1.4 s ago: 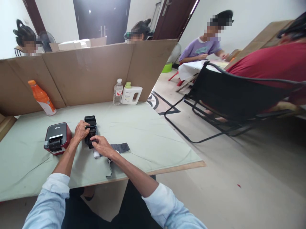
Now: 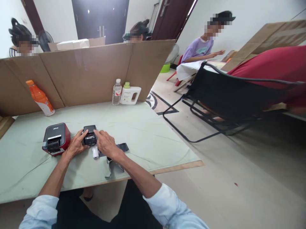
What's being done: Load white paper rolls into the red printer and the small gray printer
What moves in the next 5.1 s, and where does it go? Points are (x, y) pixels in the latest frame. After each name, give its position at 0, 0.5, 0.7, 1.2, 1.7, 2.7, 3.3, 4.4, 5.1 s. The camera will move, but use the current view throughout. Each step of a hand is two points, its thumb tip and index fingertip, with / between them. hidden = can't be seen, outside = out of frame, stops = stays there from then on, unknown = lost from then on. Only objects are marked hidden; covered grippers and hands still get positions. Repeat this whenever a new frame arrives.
small gray printer: (90, 135) (90, 136) (90, 135) (94, 130) (115, 128) stops
red printer with black lid: (56, 139) (56, 139) (56, 139) (56, 139) (56, 139) (56, 139) (56, 139) (59, 138) (89, 133)
thick white paper roll with dark tail: (96, 153) (96, 153) (96, 153) (96, 153) (96, 153) (89, 157) (85, 162) stops
left hand: (87, 146)/(88, 130) (89, 145)/(88, 131) (88, 146)/(88, 130) (93, 141)/(93, 126) (112, 138)/(113, 123) (87, 162)/(92, 154) (84, 166)/(90, 155) (56, 142)/(53, 137) (88, 138)/(85, 131)
right hand: (98, 141)/(93, 132) (99, 138)/(93, 134) (99, 138)/(94, 132) (102, 135)/(99, 132) (123, 132)/(116, 128) (116, 158)/(114, 154) (117, 158)/(116, 153) (60, 153)/(62, 140) (94, 143)/(91, 134)

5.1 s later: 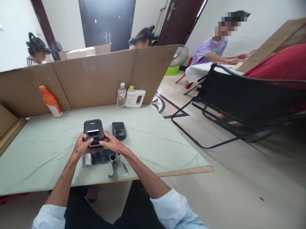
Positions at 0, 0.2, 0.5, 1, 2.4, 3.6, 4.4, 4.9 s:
left hand: (94, 138)/(90, 131) (93, 142)/(90, 130) (89, 145)/(87, 129) (88, 144)/(89, 133) (87, 144)/(88, 136) (84, 139)/(87, 134) (87, 132)/(89, 125) (92, 129)/(93, 128)
right hand: (99, 142)/(96, 134) (99, 143)/(97, 134) (100, 144)/(98, 131) (99, 145)/(94, 137) (102, 141)/(96, 138) (101, 142)/(96, 137) (97, 122)/(95, 125) (90, 114)/(95, 120)

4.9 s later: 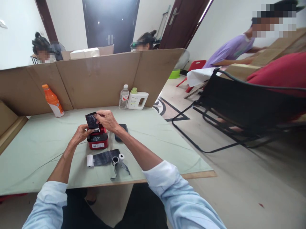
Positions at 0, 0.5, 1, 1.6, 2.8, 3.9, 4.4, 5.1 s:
thick white paper roll with dark tail: (90, 161) (90, 161) (90, 161) (90, 161) (86, 156) (84, 160) (88, 153) (92, 158)
thin white paper roll with black tail: (93, 128) (93, 125) (127, 146) (133, 158) (129, 155) stops
left hand: (95, 130)/(95, 129) (92, 129)/(93, 128) (125, 146)/(129, 147) (125, 157)/(131, 157) (85, 161)/(91, 152) (82, 164)/(89, 156) (88, 160)/(91, 146) (89, 163)/(97, 151)
right hand: (94, 114)/(98, 121) (99, 119)/(100, 124) (144, 151)/(144, 153) (142, 160)/(138, 155) (136, 149)/(132, 145) (110, 155)/(109, 151) (89, 155)/(90, 157) (91, 157)/(92, 158)

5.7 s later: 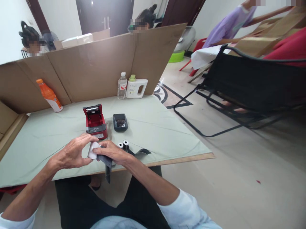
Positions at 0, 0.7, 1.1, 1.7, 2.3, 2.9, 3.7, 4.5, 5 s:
thick white paper roll with dark tail: (94, 151) (97, 152) (98, 151) (100, 155) (100, 157) (99, 157) (98, 158) (88, 144) (88, 150)
left hand: (90, 156)/(100, 144) (96, 160)/(98, 139) (99, 161)/(100, 134) (100, 163)/(100, 136) (100, 167)/(101, 140) (95, 162)/(109, 148) (95, 164)/(106, 145) (90, 149)/(89, 142) (92, 155)/(86, 147)
right hand: (91, 150)/(95, 156) (98, 149)/(96, 155) (102, 150)/(99, 156) (103, 154)/(101, 159) (103, 158)/(101, 162) (100, 158)/(99, 160) (98, 160)/(97, 160) (93, 160)/(90, 160) (96, 150)/(91, 153)

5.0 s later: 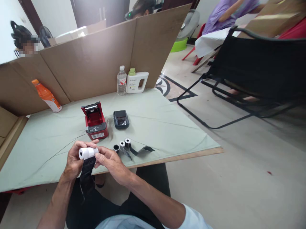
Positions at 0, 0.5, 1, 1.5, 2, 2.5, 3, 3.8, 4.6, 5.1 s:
thick white paper roll with dark tail: (87, 153) (95, 149) (93, 148) (93, 138) (96, 121) (94, 122) hidden hidden hidden hidden
left hand: (91, 158)/(85, 150) (89, 155)/(91, 144) (86, 151)/(92, 146) (88, 143)/(94, 138) (89, 122)/(94, 119) (87, 124)/(93, 120) (81, 115)/(82, 110) (90, 138)/(90, 124) stops
right hand: (94, 153)/(90, 156) (98, 150)/(97, 148) (96, 149)/(96, 146) (95, 137)/(96, 136) (95, 137)/(94, 133) (95, 137)/(94, 135) (96, 139)/(94, 137) (96, 148)/(93, 150) (103, 130)/(101, 125) unknown

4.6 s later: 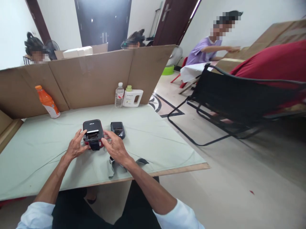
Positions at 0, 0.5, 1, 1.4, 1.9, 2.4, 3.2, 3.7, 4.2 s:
red printer with black lid: (93, 134) (91, 136) (89, 136) (90, 136) (90, 137) (86, 138) (63, 141) stops
left hand: (88, 145)/(87, 131) (87, 147)/(87, 132) (87, 149)/(85, 135) (86, 149)/(85, 135) (87, 149)/(84, 136) (81, 148)/(78, 133) (56, 151)/(55, 137) (90, 142)/(94, 132) (116, 138)/(115, 129)

